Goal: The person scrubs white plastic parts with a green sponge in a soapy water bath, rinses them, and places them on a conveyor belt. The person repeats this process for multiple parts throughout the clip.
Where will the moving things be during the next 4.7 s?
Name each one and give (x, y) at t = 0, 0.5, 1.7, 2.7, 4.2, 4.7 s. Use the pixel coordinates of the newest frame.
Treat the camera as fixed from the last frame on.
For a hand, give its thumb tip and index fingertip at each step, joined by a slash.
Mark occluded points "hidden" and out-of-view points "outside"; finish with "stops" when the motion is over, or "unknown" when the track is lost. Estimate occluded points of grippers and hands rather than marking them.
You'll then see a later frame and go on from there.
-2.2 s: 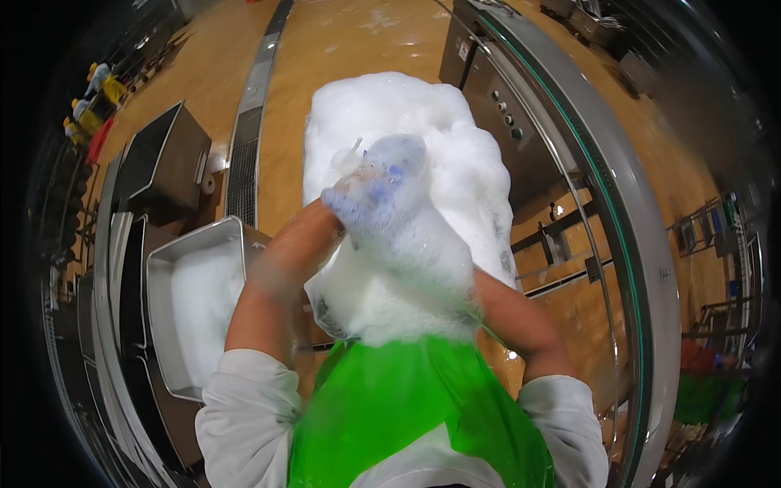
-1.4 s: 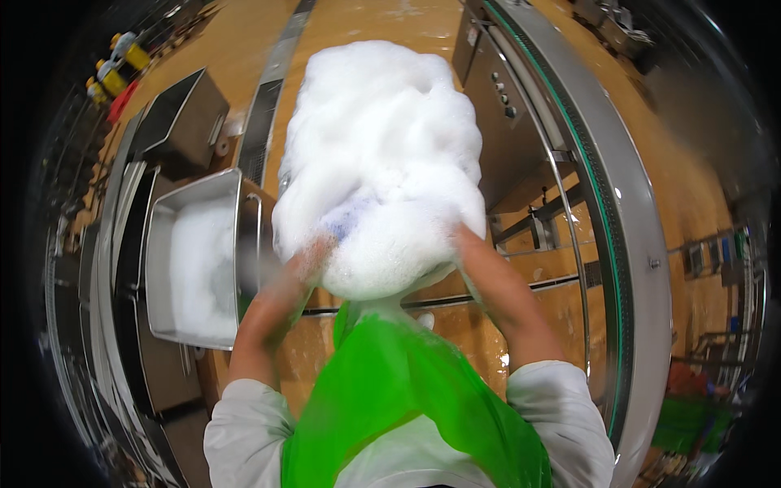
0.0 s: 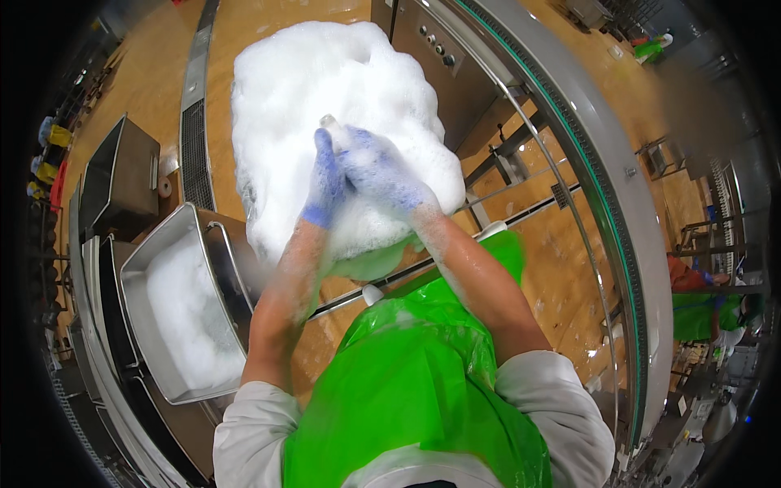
white plastic hook-shaped part: (334, 137) hidden (357, 98) (344, 147) (347, 120) (343, 131)
left hand: (313, 128)/(355, 133) (412, 216)/(411, 161) (367, 104)/(367, 82) (336, 151)/(332, 151) (358, 130)/(353, 129) (346, 136)/(354, 151)
right hand: (339, 148)/(336, 135) (344, 145)/(333, 136) (287, 257)/(270, 254) (358, 168)/(358, 162) (347, 109)/(367, 107) (343, 124)/(344, 120)

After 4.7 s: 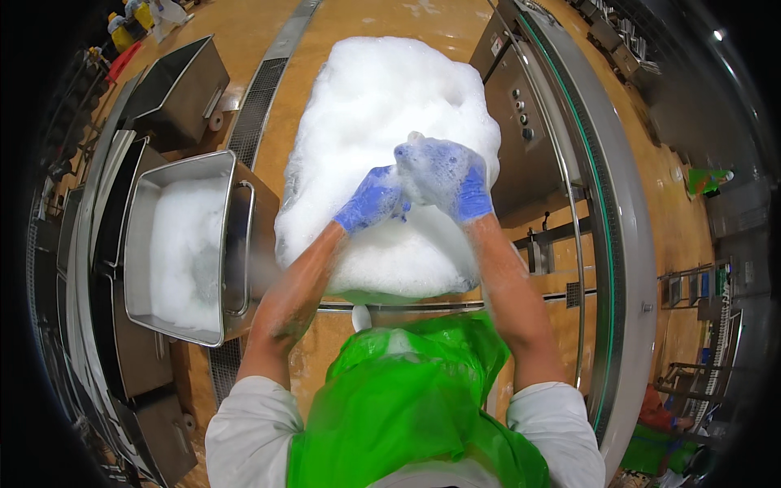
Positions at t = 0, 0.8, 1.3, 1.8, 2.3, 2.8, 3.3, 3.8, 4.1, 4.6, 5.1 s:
white plastic hook-shaped part: (409, 165) (406, 167) (377, 136) (398, 160) (390, 158) (387, 155) (369, 166) (367, 177) (363, 169) (360, 173) (365, 178)
green sponge: (421, 181) (429, 177) hidden hidden hidden hidden (411, 169) (426, 152) (416, 190) (421, 180) (406, 200)
left hand: (410, 171)/(410, 188) (417, 177)/(414, 180) (385, 140)/(396, 141) (387, 170)/(385, 156) (388, 164)/(387, 153) (395, 158)/(391, 156) (347, 134)/(376, 128) (339, 137)/(354, 151) (314, 122)/(336, 118) (321, 123)/(349, 121) (344, 120)/(368, 132)
right hand: (413, 161)/(415, 156) (418, 173)/(417, 168) (423, 186)/(427, 170) (401, 182)/(406, 169) (407, 173)/(410, 163) (422, 178)/(424, 170) (393, 166)/(402, 158) (426, 148)/(413, 146) (414, 180)/(416, 176) (422, 195)/(413, 182) (397, 198)/(395, 195)

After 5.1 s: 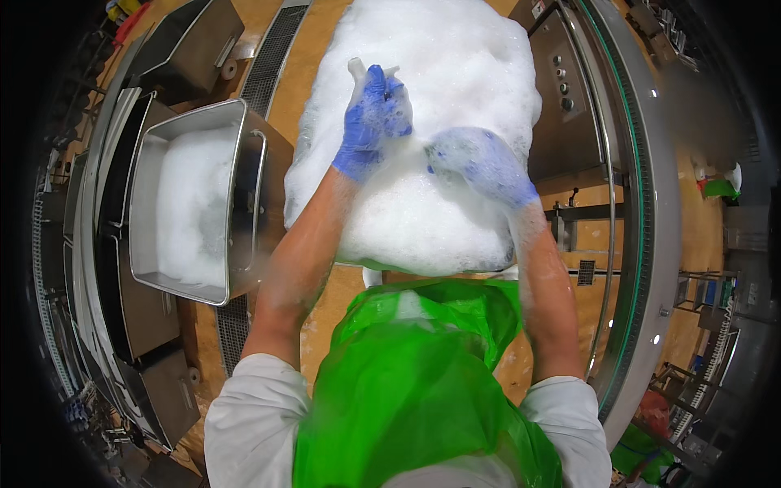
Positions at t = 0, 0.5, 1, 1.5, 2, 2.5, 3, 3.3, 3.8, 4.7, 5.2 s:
white plastic hook-shaped part: (390, 132) (397, 133) (386, 130) (379, 139) (382, 140) (368, 139) (368, 138) (384, 141) (380, 133) (472, 89) (457, 89)
green sponge: (437, 160) (421, 157) (405, 181) hidden hidden hidden hidden (418, 180) (417, 161) (479, 140) (522, 128)
left hand: (368, 65)/(396, 80) (372, 64)/(409, 79) (336, 64)/(378, 84) (287, 81)/(337, 108) (315, 68)/(359, 96) (299, 70)/(349, 76) (302, 68)/(342, 75) (335, 68)/(369, 81) (364, 59)/(368, 56) (488, 120)/(485, 99) (475, 101)/(459, 104)
right hand: (427, 156)/(424, 153) (427, 153)/(427, 145) (410, 185)/(407, 171) (450, 146)/(452, 129) (406, 210)/(408, 195) (416, 189)/(409, 176) (449, 173)/(442, 168) (411, 177)/(409, 170) (427, 163)/(424, 151) (450, 149)/(446, 149) (501, 127)/(491, 117)

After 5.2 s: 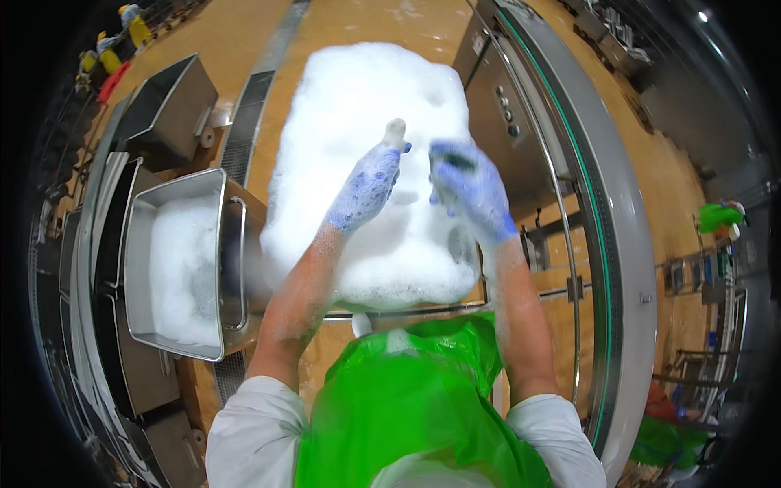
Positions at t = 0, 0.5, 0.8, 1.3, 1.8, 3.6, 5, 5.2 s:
white plastic hook-shaped part: (393, 142) (409, 184) (396, 159) (384, 162) (390, 157) (393, 185) (391, 157) (390, 153)
green sponge: (451, 165) (419, 173) (414, 179) (405, 188) hidden (401, 164) hidden hidden
left hand: (406, 150)/(399, 154) (412, 196)/(415, 193) (407, 172)/(411, 178) (392, 165)/(387, 197) (391, 152)/(395, 178) (389, 194)/(399, 173) (388, 172)/(393, 160) (382, 168)/(384, 155)
right hand: (431, 168)/(424, 161) (409, 155)/(410, 157) (408, 195)/(417, 189) (397, 160)/(389, 162) (399, 172)/(391, 159) (386, 161)/(386, 146) (406, 199)/(409, 188) (411, 201)/(409, 186)

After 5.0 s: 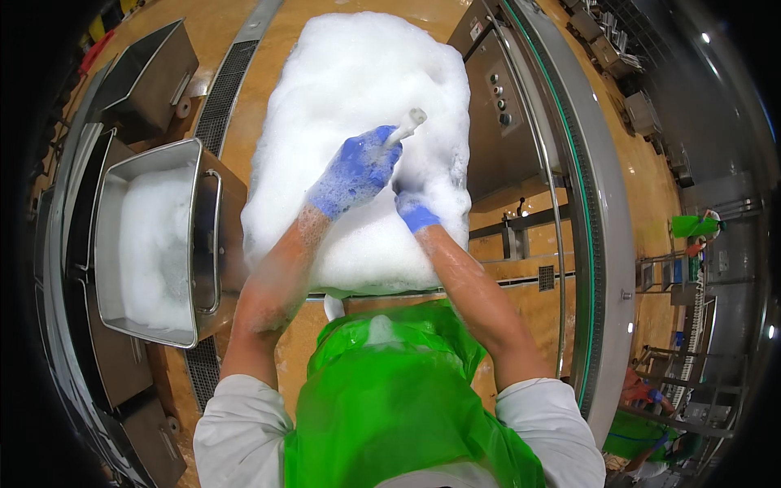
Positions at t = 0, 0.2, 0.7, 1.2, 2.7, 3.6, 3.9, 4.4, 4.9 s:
white plastic hook-shaped part: (397, 137) (393, 132) (389, 138) (400, 150) (359, 182) (361, 189) (370, 200) stops
green sponge: hidden hidden (414, 173) (415, 163) (431, 145) (460, 150) (431, 150) (420, 157) (437, 150)
left hand: (392, 152)/(397, 140) (384, 148)/(387, 134) (389, 157)/(391, 141) (402, 155)/(407, 144) (384, 130)/(389, 157) (394, 149)/(398, 176) (404, 154)/(403, 184) stops
right hand: (400, 181)/(403, 170) (407, 184)/(405, 168) (427, 142)/(413, 138) (404, 156)/(406, 139) (426, 143)/(418, 130) (446, 145)/(445, 140) (430, 143)/(428, 134) (422, 167)/(413, 143) (430, 155)/(425, 137)

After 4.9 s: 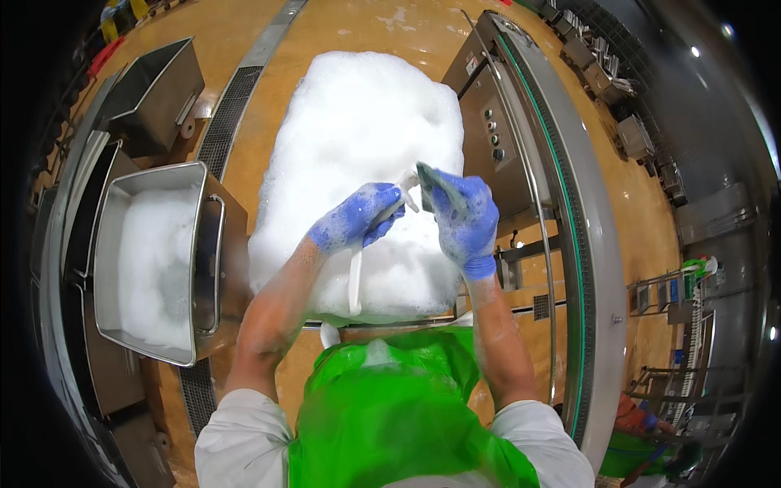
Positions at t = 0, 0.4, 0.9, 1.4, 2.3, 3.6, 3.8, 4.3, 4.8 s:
white plastic hook-shaped part: (366, 234) (363, 236) (356, 230) (337, 242) (369, 221) (376, 166) (377, 157) (387, 169) (373, 187)
green sponge: (432, 188) (407, 193) (430, 199) (394, 175) (426, 195) (418, 192) (417, 191) (405, 187) (384, 243)
left hand: (401, 189)/(398, 216) (391, 186)/(392, 212) (391, 187)/(389, 210) (380, 174)/(397, 197) (374, 174)/(389, 185) (378, 188)/(371, 187) (388, 138)/(398, 148) (386, 139)/(404, 145) (367, 135)/(379, 154)
right hand: (426, 193)/(420, 176) (419, 194)/(405, 174) (435, 203)/(420, 183) (399, 178)/(401, 161) (415, 191)/(415, 179) (391, 202)/(395, 198) (418, 186)/(413, 180) (391, 184)/(395, 163) (363, 259)/(371, 243)

